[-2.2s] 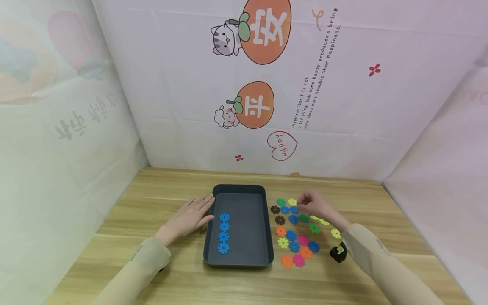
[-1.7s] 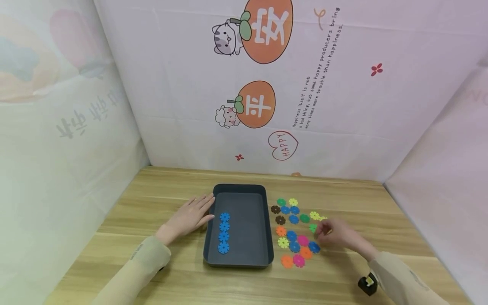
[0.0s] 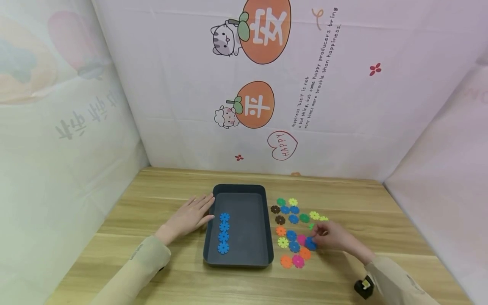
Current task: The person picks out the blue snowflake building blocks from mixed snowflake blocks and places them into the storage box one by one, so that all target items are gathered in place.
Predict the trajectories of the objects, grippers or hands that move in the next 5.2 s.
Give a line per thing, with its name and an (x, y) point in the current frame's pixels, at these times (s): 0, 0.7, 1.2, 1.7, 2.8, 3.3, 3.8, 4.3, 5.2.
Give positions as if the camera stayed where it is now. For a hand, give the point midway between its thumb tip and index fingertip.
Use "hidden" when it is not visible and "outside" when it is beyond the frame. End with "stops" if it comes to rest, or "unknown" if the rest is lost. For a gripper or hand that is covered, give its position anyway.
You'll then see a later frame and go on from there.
blue snowflake block: (310, 243) (281, 218) (252, 207) (232, 207) (226, 208) stops
right hand: (317, 240) (288, 215) (260, 205) (240, 205) (233, 206) (233, 206) (240, 203) (260, 200) (307, 225)

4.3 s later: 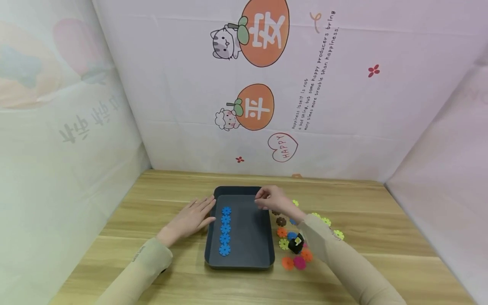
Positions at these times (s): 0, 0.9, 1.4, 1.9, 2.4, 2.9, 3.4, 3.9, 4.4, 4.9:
blue snowflake block: (295, 211) (295, 211) (295, 211) (295, 211) (295, 211) (296, 211) (298, 211) (294, 214) (280, 221) (259, 232)
right hand: (261, 201) (308, 225) (312, 221) (305, 212) (302, 213) (303, 213) (305, 209) (301, 213) (288, 219) (267, 231)

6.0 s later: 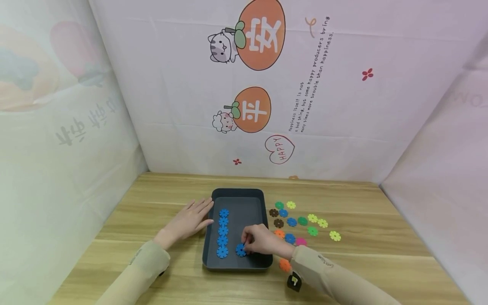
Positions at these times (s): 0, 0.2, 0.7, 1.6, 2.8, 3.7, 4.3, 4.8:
right hand: (248, 248) (248, 249) (248, 250) (262, 228) (298, 219) (297, 224) stops

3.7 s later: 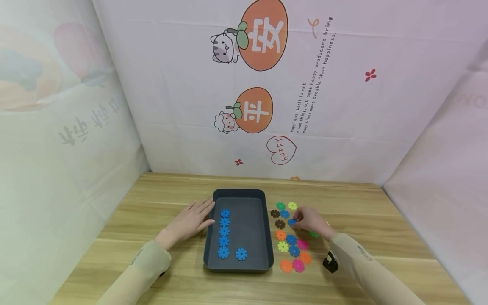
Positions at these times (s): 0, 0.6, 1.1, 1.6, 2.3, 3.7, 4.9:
blue snowflake block: (293, 222) (293, 223) (294, 223) (293, 223) (275, 218) (242, 240) (241, 243)
right hand: (299, 225) (299, 226) (300, 225) (300, 221) (283, 216) (251, 237) (250, 238)

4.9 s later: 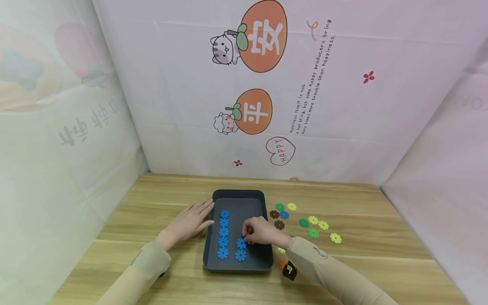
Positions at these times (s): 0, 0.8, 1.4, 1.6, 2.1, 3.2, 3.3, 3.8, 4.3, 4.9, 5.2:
blue snowflake block: (290, 240) (290, 240) (290, 240) (290, 240) (289, 239) (290, 238) (289, 237) (277, 225) (252, 227) (242, 230) (241, 231)
right hand: (250, 238) (279, 221) (296, 233) (297, 239) (296, 241) (297, 236) (297, 234) (284, 222) (260, 224) (249, 228) (248, 229)

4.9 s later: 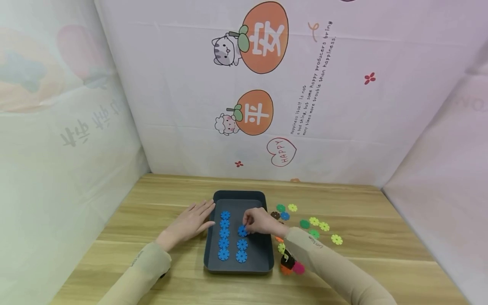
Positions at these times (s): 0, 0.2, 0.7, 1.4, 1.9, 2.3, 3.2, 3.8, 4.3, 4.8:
blue snowflake block: (295, 253) (295, 253) (295, 253) (295, 253) (295, 253) (295, 253) (293, 254) (294, 254) (290, 247) (268, 222)
right hand: (250, 228) (249, 230) (250, 230) (253, 226) (274, 225) (291, 239) (301, 256) (301, 254) (298, 243) (276, 220)

